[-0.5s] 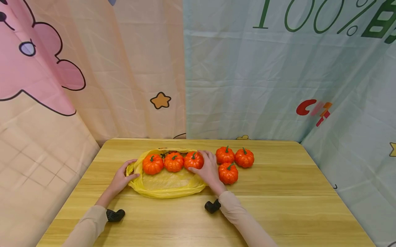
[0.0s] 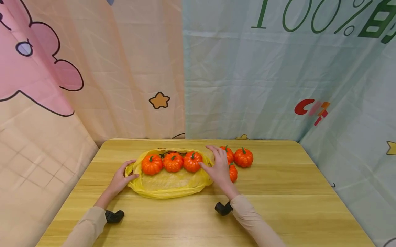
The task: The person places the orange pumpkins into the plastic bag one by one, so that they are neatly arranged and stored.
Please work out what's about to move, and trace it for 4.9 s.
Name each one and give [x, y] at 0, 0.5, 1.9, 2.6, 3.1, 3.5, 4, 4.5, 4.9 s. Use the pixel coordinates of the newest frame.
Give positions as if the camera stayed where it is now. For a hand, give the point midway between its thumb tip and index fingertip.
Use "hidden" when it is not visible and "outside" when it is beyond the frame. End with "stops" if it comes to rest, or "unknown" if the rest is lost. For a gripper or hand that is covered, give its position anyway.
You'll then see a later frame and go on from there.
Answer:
small orange pumpkin: [243, 158] [243, 158] [243, 158] [244, 157] [245, 157] [246, 157] [244, 156] [231, 158] [214, 161]
right hand: [201, 155] [224, 151] [246, 155] [243, 157] [245, 156] [246, 156] [242, 155] [229, 159] [211, 162]

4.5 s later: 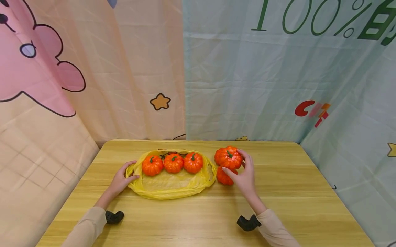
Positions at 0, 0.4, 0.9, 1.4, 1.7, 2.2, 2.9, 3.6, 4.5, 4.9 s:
small orange pumpkin: [230, 158] [213, 161] [193, 165] [179, 170] [173, 172] [163, 176] [158, 180] [154, 182] stops
right hand: [229, 159] [211, 163] [189, 166] [176, 170] [169, 173] [159, 177] [154, 181] [150, 183] stops

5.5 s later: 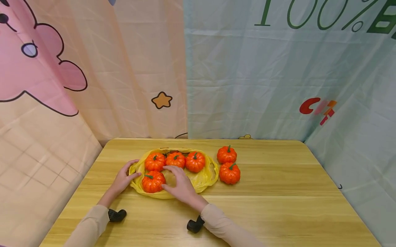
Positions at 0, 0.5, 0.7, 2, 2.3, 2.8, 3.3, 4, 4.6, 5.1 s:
small orange pumpkin: [230, 173] [230, 173] [230, 173] [230, 173] [230, 173] [229, 174] [230, 173] [229, 174] [228, 173] [218, 169]
right hand: [160, 177] [179, 170] [186, 168] [229, 166] [232, 167] [229, 170] [227, 171] [227, 173] [226, 172] [215, 169]

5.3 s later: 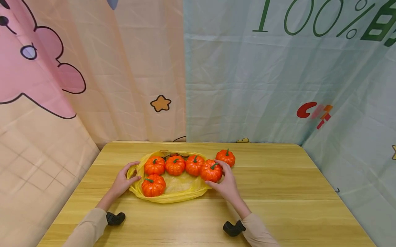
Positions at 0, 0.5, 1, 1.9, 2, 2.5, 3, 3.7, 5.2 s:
small orange pumpkin: [211, 172] [195, 174] [183, 178] [176, 183] stops
right hand: [208, 171] [192, 174] [179, 179] [172, 183] [172, 184] [174, 184] [175, 184] [192, 178] [235, 161]

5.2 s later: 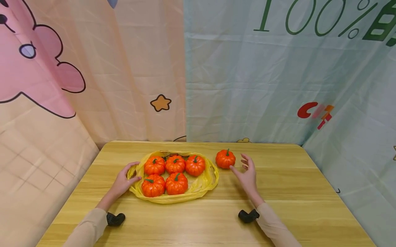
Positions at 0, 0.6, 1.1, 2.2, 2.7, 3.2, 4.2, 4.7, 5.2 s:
small orange pumpkin: [225, 159] [225, 159] [226, 159] [226, 163] [225, 167] [215, 172] [198, 182] stops
right hand: [235, 161] [228, 157] [227, 158] [227, 162] [226, 167] [216, 173] [198, 183] stops

